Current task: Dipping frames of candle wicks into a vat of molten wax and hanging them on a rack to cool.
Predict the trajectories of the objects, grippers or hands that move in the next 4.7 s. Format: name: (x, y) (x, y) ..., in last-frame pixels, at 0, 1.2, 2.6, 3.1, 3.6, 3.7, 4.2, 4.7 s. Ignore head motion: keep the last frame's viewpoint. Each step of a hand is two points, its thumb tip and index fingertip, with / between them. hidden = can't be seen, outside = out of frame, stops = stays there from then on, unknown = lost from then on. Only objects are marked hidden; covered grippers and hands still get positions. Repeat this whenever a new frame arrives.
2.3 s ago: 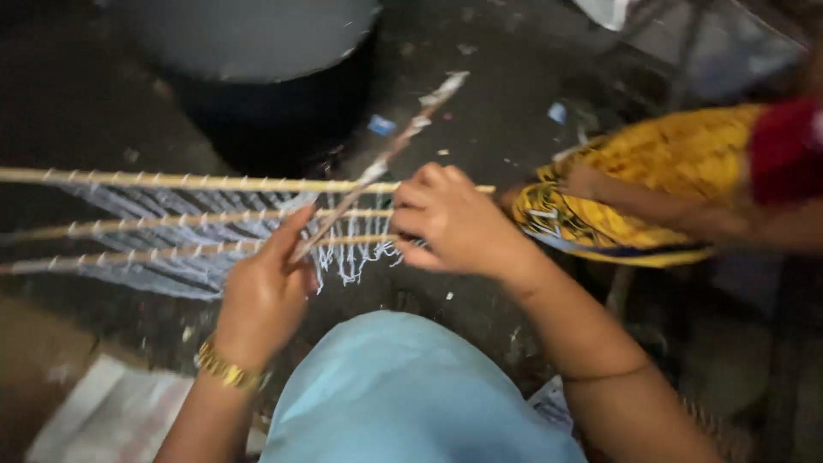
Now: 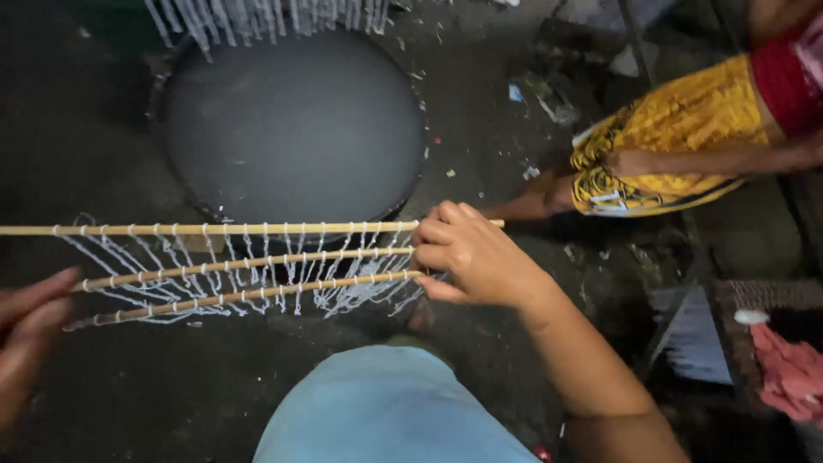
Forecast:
bunch of three wooden rods with white candle wicks: (257, 264) (299, 292) (305, 292) (304, 282) (322, 247) (330, 227) (322, 213) (273, 201)
wax-coated brown stick: hidden (210, 247) (193, 240) (160, 237) (231, 245) (213, 221) (250, 195) (454, 243)
left hand: (59, 303)/(72, 273) (194, 287)/(187, 265) (169, 272)/(172, 267) (123, 265)/(132, 251) (169, 285)/(171, 261) (124, 318)/(145, 264) (181, 308)/(187, 240) (337, 295)/(361, 237)
right hand: (411, 276)/(426, 268) (444, 289)/(447, 276) (473, 289)/(479, 277) (483, 279)/(486, 270) (494, 266)/(495, 250) (499, 262)/(494, 247) (498, 254)/(503, 242) (459, 249)/(468, 236)

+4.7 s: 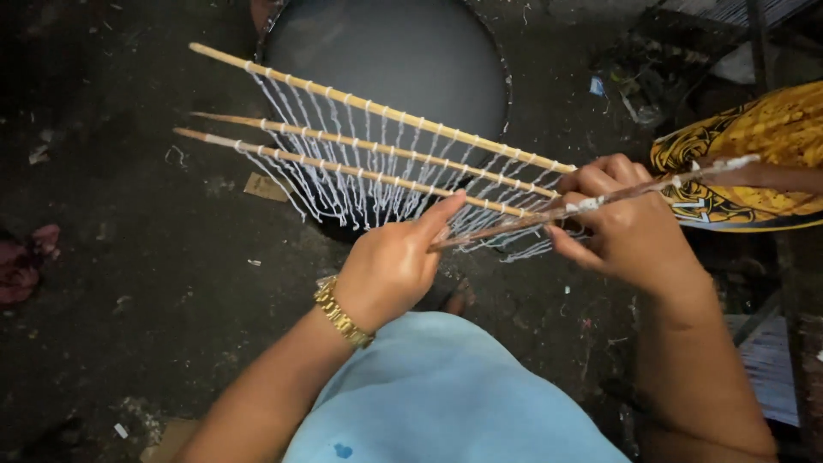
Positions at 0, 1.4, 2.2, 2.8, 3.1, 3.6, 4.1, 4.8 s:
bunch of three wooden rods with white candle wicks: (379, 150) (404, 70) outside (391, 105) (383, 136) (391, 104) outside (413, 22)
wax-coated brown stick: (553, 215) (603, 54) (334, 79) (343, 334) (351, 362) (353, 341) (348, 359) (319, 308)
left hand: (425, 248)/(459, 195) (492, 104)/(507, 63) (369, 150)/(354, 127) (365, 362)/(354, 354) (375, 388)/(379, 392) (374, 366)/(372, 365) (373, 381)/(373, 381) (344, 337)/(337, 332)
right hand: (551, 225)/(564, 212) (550, 142)/(568, 130) outside (475, 134)/(477, 133) (461, 168)/(462, 167) (483, 133)/(484, 134) (522, 12)/(521, 3) (506, 41)/(507, 35)

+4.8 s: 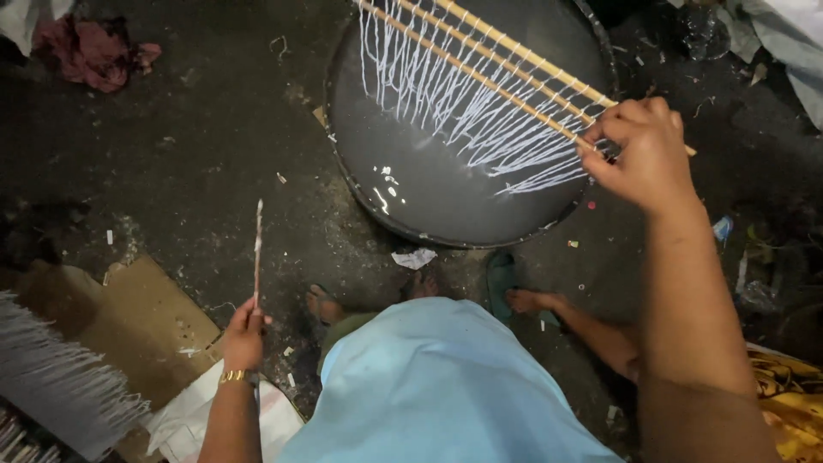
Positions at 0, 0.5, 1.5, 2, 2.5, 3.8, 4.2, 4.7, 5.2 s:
bunch of three wooden rods with white candle wicks: (495, 67) (464, 79) (469, 91) (463, 94) (461, 98) stops
wax-coated brown stick: (257, 270) (324, 213) (366, 154) (388, 162) (398, 177) (264, 267) (261, 312) (273, 293) (269, 308)
left hand: (257, 311)/(259, 300) (299, 270)/(308, 249) (356, 176)/(354, 158) (369, 187)/(372, 167) (383, 198)/(385, 177) (259, 301)/(261, 290) (256, 344)/(256, 338) (265, 327)/(266, 315) (262, 338)/(262, 332)
right hand: (584, 148)/(590, 142) (561, 175)/(573, 167) (552, 193)/(563, 187) (543, 193)/(554, 186) (541, 198)/(552, 191) (528, 185)/(538, 181) (531, 181)/(534, 178) (525, 187)/(531, 182) (520, 188)/(526, 183)

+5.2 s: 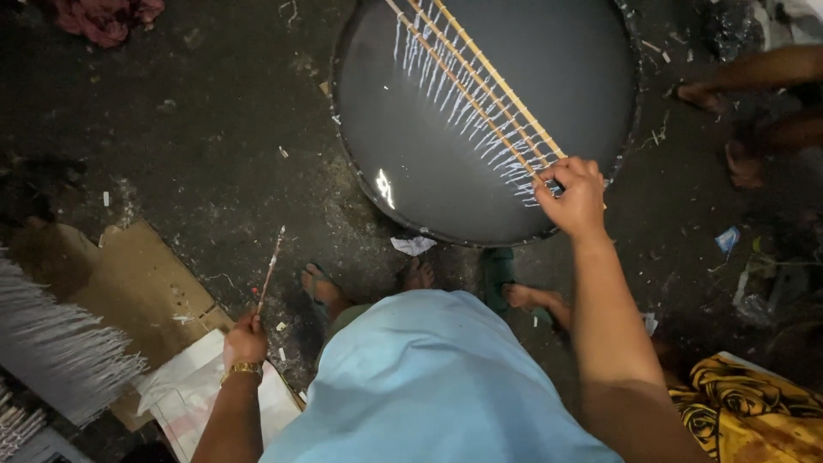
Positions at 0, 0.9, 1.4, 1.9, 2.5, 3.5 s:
bunch of three wooden rods with white candle wicks: (478, 87) (474, 84) (479, 84) (480, 83) (481, 84) (502, 84)
wax-coated brown stick: (266, 286) (268, 289) (266, 289) (264, 289) (263, 288) (319, 163)
left hand: (258, 316)/(258, 309) (261, 322)/(263, 313) (259, 321)/(262, 312) (255, 323)/(257, 314) (255, 325)/(258, 315) (282, 218)/(295, 196)
right hand: (536, 187)/(543, 182) (532, 186)/(538, 182) (533, 187)/(539, 182) (533, 187)/(539, 182) (533, 186)/(537, 181) (561, 172)/(574, 165)

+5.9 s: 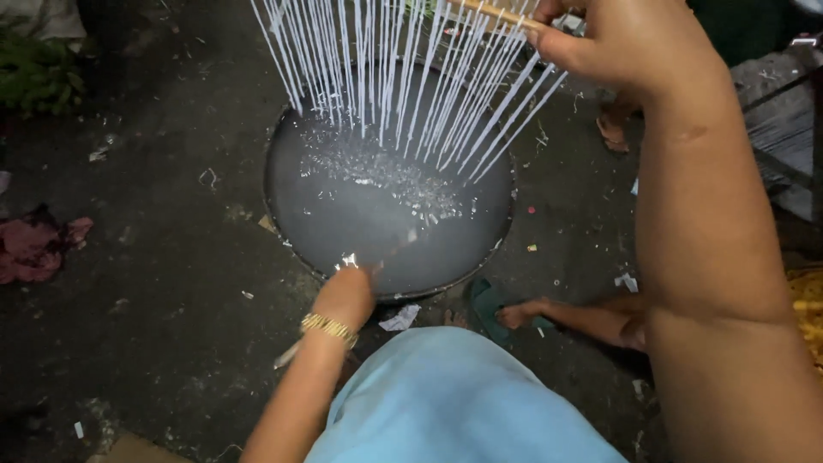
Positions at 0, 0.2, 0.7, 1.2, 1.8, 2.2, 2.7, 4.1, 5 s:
bunch of three wooden rods with white candle wicks: hidden (410, 28) (408, 30) (407, 29) (415, 32) (414, 36) (430, 27) (443, 21) (444, 16)
wax-coated brown stick: (375, 270) (372, 219) (392, 162) (392, 228) (370, 190) (375, 230) (338, 217) (318, 194) (346, 232)
left hand: (366, 273)/(382, 257) (357, 255)/(360, 228) (381, 198)/(383, 167) (376, 252)/(382, 236) (354, 235)/(351, 207) (362, 257)/(361, 239) (322, 272)/(318, 241) (310, 251)/(298, 218) (336, 277)/(330, 249)

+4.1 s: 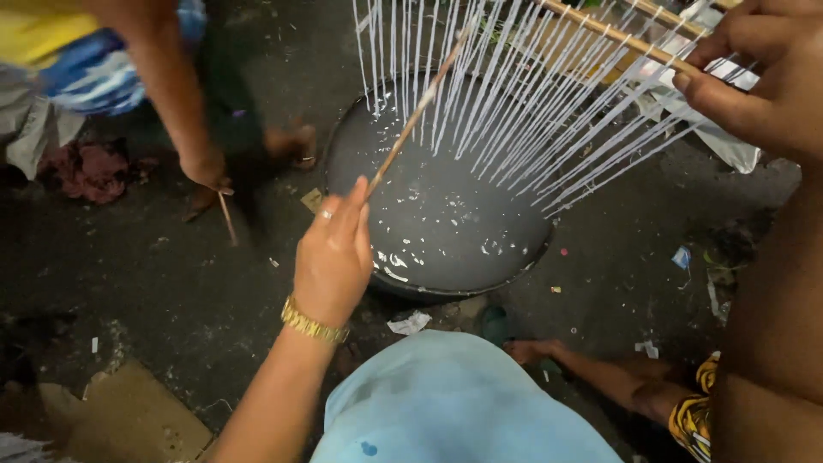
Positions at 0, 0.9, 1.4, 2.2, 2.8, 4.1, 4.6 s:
wax-coated brown stick: (386, 165) (395, 211) (383, 251) (315, 126) (344, 179) (421, 206) (405, 286)
left hand: (364, 215)/(363, 182) (376, 250)/(377, 223) (360, 271)/(371, 267) (301, 177)/(295, 149) (334, 205)/(333, 190) (405, 255)/(403, 225) (405, 332)/(394, 313)
right hand: (684, 75)/(702, 59) (691, 62)/(704, 49) (701, 62)/(715, 48) (674, 100)/(684, 84) (687, 113)/(696, 86) (684, 72)/(690, 57) unknown

